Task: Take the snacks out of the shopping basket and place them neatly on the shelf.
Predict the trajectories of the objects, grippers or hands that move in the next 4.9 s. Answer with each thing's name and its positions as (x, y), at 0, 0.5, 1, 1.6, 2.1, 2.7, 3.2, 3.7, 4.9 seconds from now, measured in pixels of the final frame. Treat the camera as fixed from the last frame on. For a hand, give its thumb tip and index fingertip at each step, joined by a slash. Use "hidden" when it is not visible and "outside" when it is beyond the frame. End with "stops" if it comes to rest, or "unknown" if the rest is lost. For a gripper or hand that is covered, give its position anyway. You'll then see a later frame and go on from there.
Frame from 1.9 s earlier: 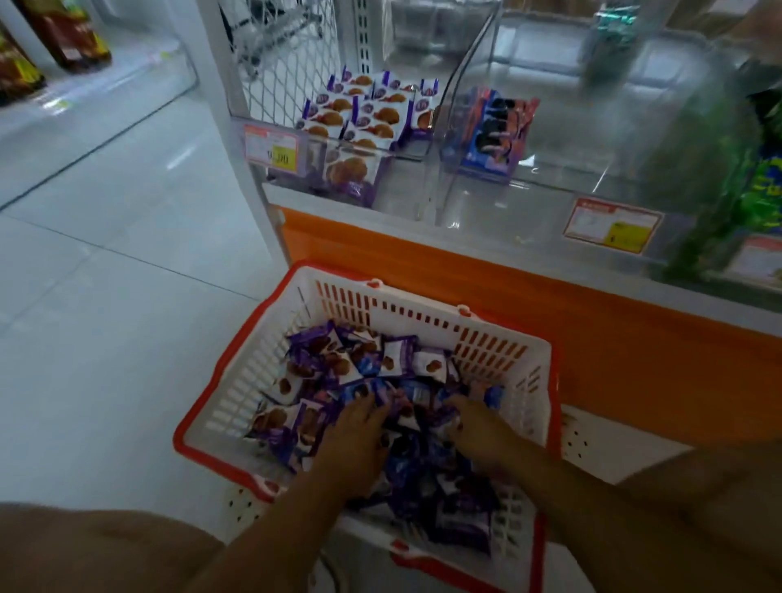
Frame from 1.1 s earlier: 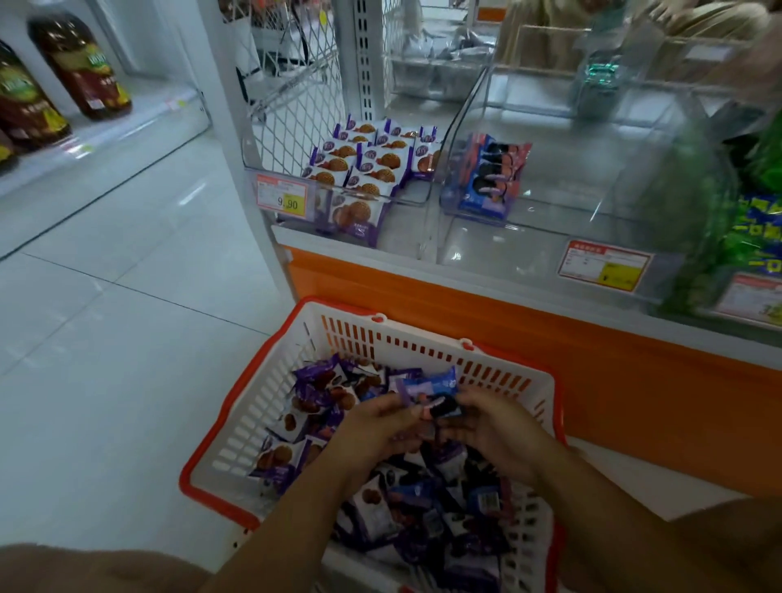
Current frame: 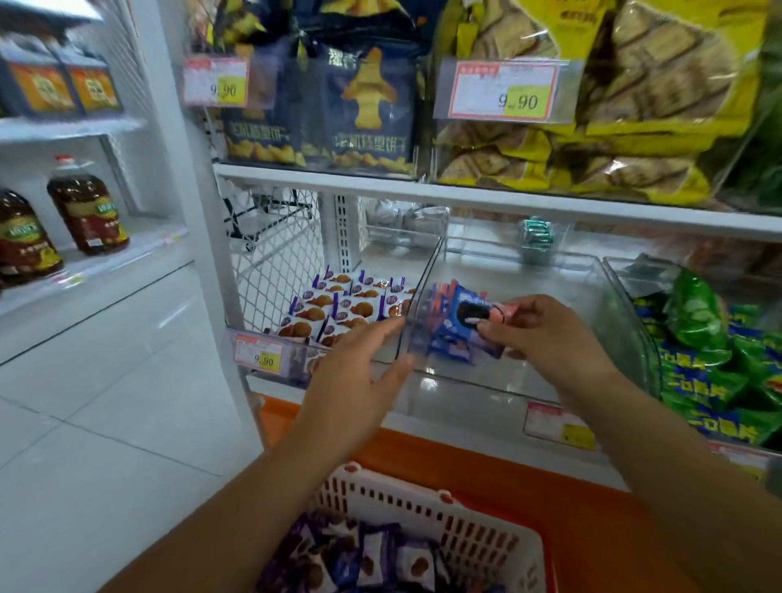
blue and pink cookie packet: (473, 318) (447, 353) stops
blue and pink cookie packet: hidden hidden hidden outside (375, 582) (435, 461) (447, 372) stops
left hand: (413, 354)/(407, 309) (410, 352)/(406, 305) (377, 467)/(384, 431) outside/(339, 575) outside/(373, 551) (406, 467)/(411, 446) (390, 387)/(380, 334) (340, 424)/(342, 383) outside/(396, 539)
right hand: (477, 336)/(495, 328) (448, 360)/(467, 355) (432, 371)/(429, 360) outside (373, 592)/(378, 572) (437, 477)/(443, 457) (452, 376)/(466, 369) (466, 317)/(485, 316) (404, 575)/(407, 547)

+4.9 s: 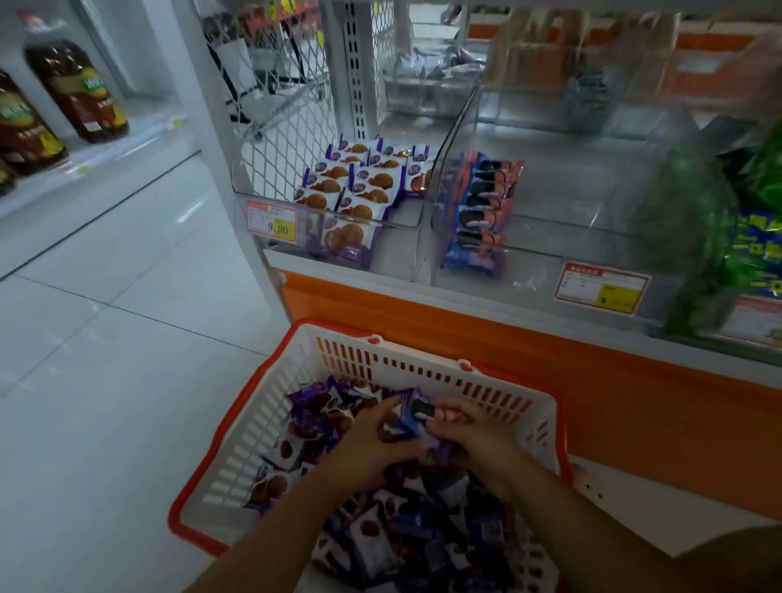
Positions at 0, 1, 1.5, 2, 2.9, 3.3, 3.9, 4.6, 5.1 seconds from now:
blue and pink cookie packet: (429, 418) (474, 262) (467, 264) stops
white and purple cookie packet: (433, 417) (433, 417) (433, 417) (433, 417) (426, 424) (415, 421) (394, 364) (404, 159) (406, 179)
left hand: (428, 440)/(416, 396) (413, 255)/(412, 190) (407, 259)/(415, 196) (397, 283)/(406, 235) (385, 452)/(380, 409) (405, 419)/(405, 404) (389, 352)/(397, 341) (314, 178)/(315, 156) (317, 180)/(313, 146)
right hand: (423, 425)/(426, 404) (479, 272)/(490, 267) (476, 267)/(483, 268) (503, 149)/(518, 153) (443, 445)/(437, 407) (424, 415)/(425, 418) (396, 363)/(398, 345) (412, 159)/(418, 127) (415, 193)/(424, 171)

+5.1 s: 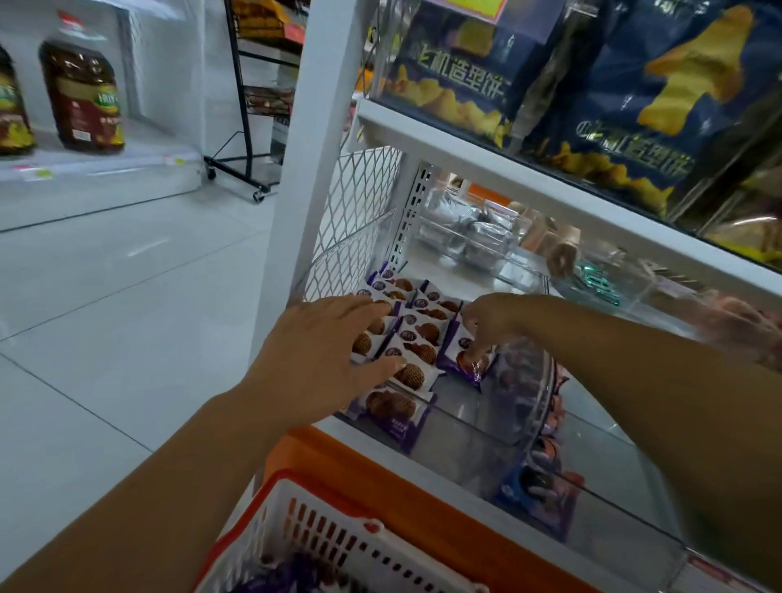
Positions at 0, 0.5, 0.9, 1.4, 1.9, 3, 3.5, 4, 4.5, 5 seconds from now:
white and purple cookie packet: (470, 351) (483, 333) (471, 358) (474, 370) (474, 370) (477, 364) (472, 365) (467, 359) (474, 364) (474, 364)
left hand: (405, 353)/(392, 296) (406, 352)/(391, 295) (405, 355)/(390, 297) (395, 352)/(396, 319) (393, 348)/(401, 320) (424, 378)/(422, 359) (423, 381)/(437, 335) (408, 382)/(422, 321) (435, 501)/(439, 471) outside
right hand: (466, 361)/(472, 334) (477, 333)/(482, 307) (465, 366)/(474, 340) (415, 347)/(445, 340) (412, 341)/(419, 330) (461, 359)/(471, 347) (459, 357)/(475, 352) (462, 358)/(471, 340) (486, 467)/(470, 457) outside

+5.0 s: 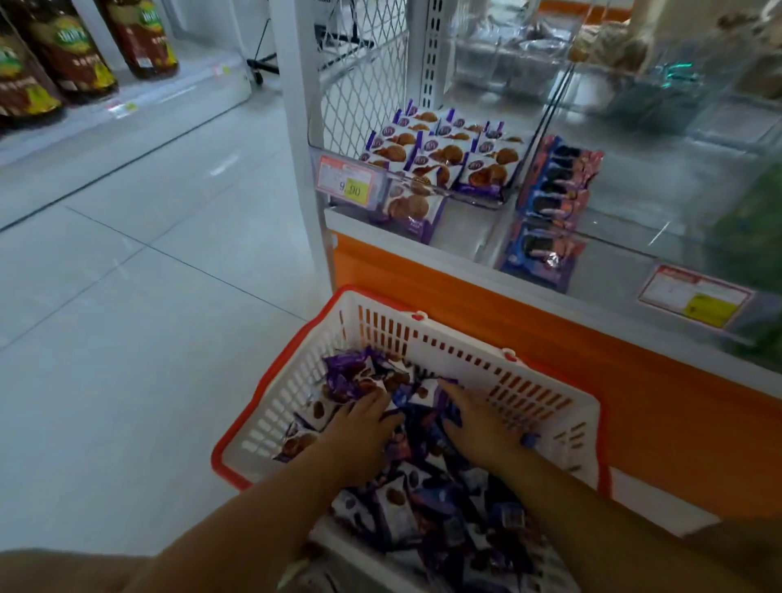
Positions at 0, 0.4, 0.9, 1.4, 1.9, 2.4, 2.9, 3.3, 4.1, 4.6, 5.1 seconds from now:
white and purple cookie packet: (428, 394) (423, 408) (455, 385) (460, 309) (486, 160) (477, 191) stops
blue and pink cookie packet: hidden hidden hidden hidden hidden hidden hidden hidden (442, 436) (474, 410) (671, 236)
left hand: (397, 452)/(400, 409) (397, 434)/(400, 393) (434, 391)/(440, 377) (448, 292)/(453, 279) (401, 153)/(387, 181) (406, 161)/(395, 186) (402, 151)/(402, 177) (412, 293)/(422, 289) (436, 412)/(439, 438) (465, 421)/(473, 400) (606, 218)/(606, 199)
right hand: (441, 418)/(437, 381) (420, 410)/(418, 392) (469, 377)/(456, 366) (463, 296)/(462, 279) (482, 152)/(507, 138) (449, 168)/(458, 159) (424, 181)/(445, 174) (448, 287)/(444, 297) (428, 455)/(435, 422) (490, 417)/(488, 398) (655, 252)/(675, 217)

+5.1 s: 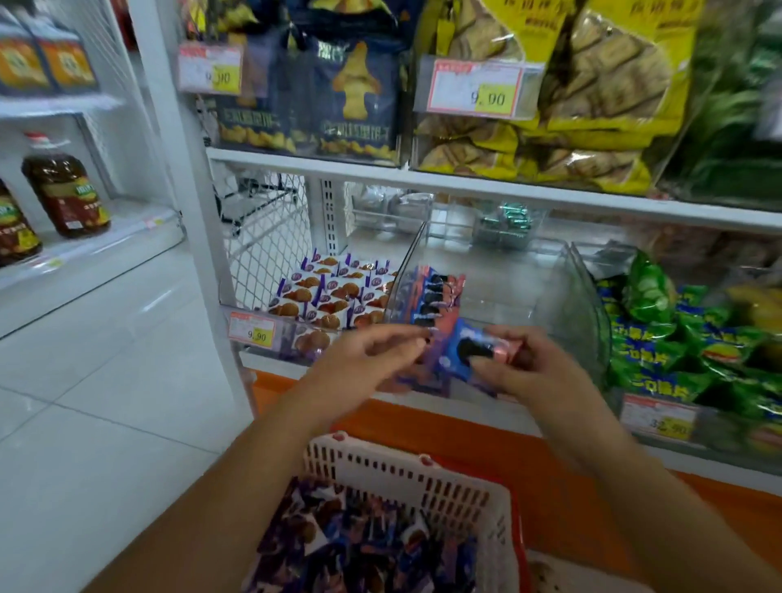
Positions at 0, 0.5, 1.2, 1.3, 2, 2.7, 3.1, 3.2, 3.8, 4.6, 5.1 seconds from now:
blue and pink cookie packet: (474, 353) (486, 292) stops
blue and pink cookie packet: hidden hidden hidden hidden outside (395, 538) (396, 514) (394, 506) (403, 500) (483, 305) (480, 300)
left hand: (427, 348)/(430, 332) (404, 290)/(405, 249) (396, 317)/(399, 288) (390, 375)/(398, 352) outside (374, 509)/(386, 510) (385, 513)/(390, 497) (386, 513)/(389, 497) (393, 520)/(393, 495) (404, 306)/(400, 259) (401, 312)/(398, 268)
right hand: (472, 364)/(480, 337) (488, 294)/(494, 293) (483, 256)/(494, 242) (457, 296)/(460, 279) outside (408, 544)/(394, 507) (408, 517)/(403, 508) (408, 517)/(403, 508) (410, 493)/(407, 484) (490, 305)/(494, 300) (486, 291)/(498, 288)

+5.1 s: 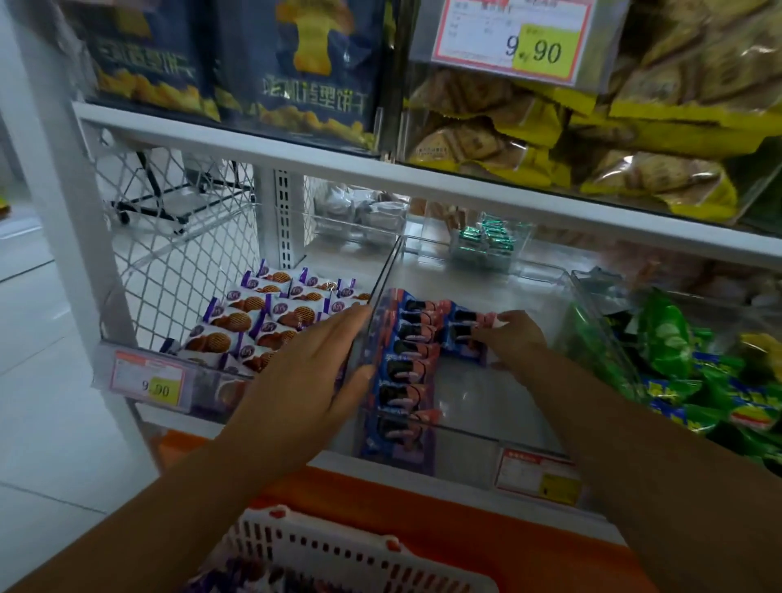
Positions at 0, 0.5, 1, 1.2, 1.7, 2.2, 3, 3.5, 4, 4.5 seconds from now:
white and purple cookie packet: outside outside outside outside outside outside (323, 362) (318, 381) stops
left hand: (370, 367)/(368, 302) outside outside outside outside outside/(276, 557) (206, 383)/(225, 356) (197, 472)/(213, 421) outside outside
right hand: (473, 327)/(486, 322) outside outside outside outside outside/(304, 582) (319, 370)/(333, 352) (255, 311)/(240, 283) outside outside

